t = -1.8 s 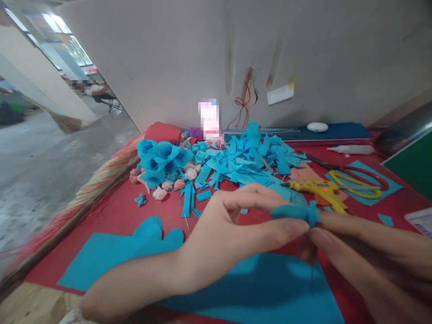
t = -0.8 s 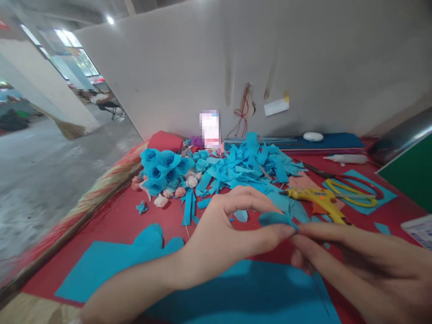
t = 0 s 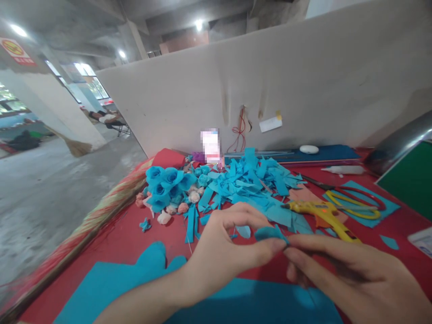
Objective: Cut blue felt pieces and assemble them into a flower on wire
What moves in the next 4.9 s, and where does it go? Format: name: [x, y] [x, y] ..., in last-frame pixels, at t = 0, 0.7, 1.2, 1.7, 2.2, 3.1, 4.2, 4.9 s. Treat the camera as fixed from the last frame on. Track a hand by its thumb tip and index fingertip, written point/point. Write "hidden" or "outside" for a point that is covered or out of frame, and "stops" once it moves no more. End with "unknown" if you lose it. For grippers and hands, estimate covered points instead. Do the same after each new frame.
blue felt flower on wire: [271, 235] [271, 234] [273, 234] [272, 234] [275, 237] [272, 238] [270, 245] [271, 245]
left hand: [284, 244]/[276, 244] [285, 240]/[280, 245] [287, 243]/[288, 248] [287, 241]/[291, 241] [286, 243]/[282, 245] [282, 243]/[280, 246] [276, 245]/[274, 253] [277, 249]/[270, 253]
right hand: [284, 235]/[270, 239] [286, 250]/[283, 248] [291, 251]/[282, 257] [286, 252]/[277, 246] [292, 255]/[282, 253] [282, 249]/[277, 260] [279, 255]/[279, 267] [278, 256]/[280, 274]

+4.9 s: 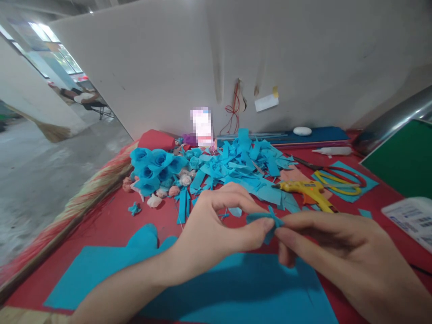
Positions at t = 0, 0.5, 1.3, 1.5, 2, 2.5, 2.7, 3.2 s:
yellow hot glue gun: [312, 192] [312, 192] [312, 192] [312, 192] [329, 192] [346, 187] [345, 187] [350, 185]
left hand: [271, 225]/[264, 230] [270, 224]/[259, 227] [269, 227]/[254, 232] [272, 225]/[255, 231] [274, 223]/[260, 233] [273, 226]/[259, 234] [273, 225]/[259, 233] [270, 221]/[256, 228]
right hand: [272, 232]/[274, 250] [276, 231]/[281, 257] [366, 170]/[355, 170] [335, 194]/[340, 197] [329, 199]/[328, 199] [343, 194]/[343, 197] [338, 197]/[336, 195] [343, 195]/[341, 196]

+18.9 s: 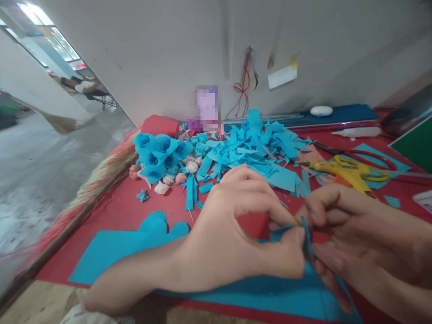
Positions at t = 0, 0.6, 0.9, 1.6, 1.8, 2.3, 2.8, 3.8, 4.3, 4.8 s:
blue felt flower on wire: [299, 236] [295, 226] [288, 217] [297, 213] [300, 215] [301, 214] [300, 213] [291, 210] [282, 199] [284, 200]
left hand: [303, 236]/[289, 249] [295, 229]/[288, 246] [291, 211]/[283, 232] [296, 215]/[304, 226] [295, 216]/[299, 231] [296, 219]/[298, 230] [300, 226]/[295, 242] [309, 230]/[299, 243] [307, 216]/[289, 232] [309, 219]/[289, 232]
right hand: [297, 247]/[311, 232] [298, 249]/[307, 224] [306, 236]/[304, 251] [305, 233]/[312, 258] [304, 229]/[317, 262] [306, 243]/[313, 259] [297, 230]/[315, 264] [295, 237]/[302, 232] [312, 240]/[304, 217] [300, 225]/[295, 222]

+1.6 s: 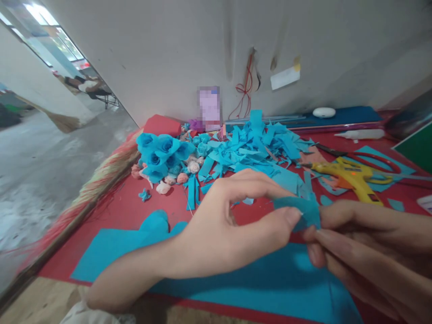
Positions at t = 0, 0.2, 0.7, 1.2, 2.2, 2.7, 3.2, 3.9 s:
blue felt flower on wire: [301, 212] [304, 214] [305, 214] [304, 212] [296, 209] [286, 198] stops
left hand: [301, 214]/[308, 225] [299, 215]/[304, 229] [300, 218]/[303, 229] [304, 225]/[300, 240] [314, 229]/[303, 241] [311, 215]/[293, 230] [313, 218]/[294, 230] [304, 211]/[281, 222]
right hand: [309, 232]/[316, 257] [309, 228]/[321, 261] [310, 242]/[317, 259] [301, 229]/[319, 263] [299, 236]/[306, 231] [316, 239]/[308, 216] [304, 225]/[299, 221] [283, 240]/[287, 250]

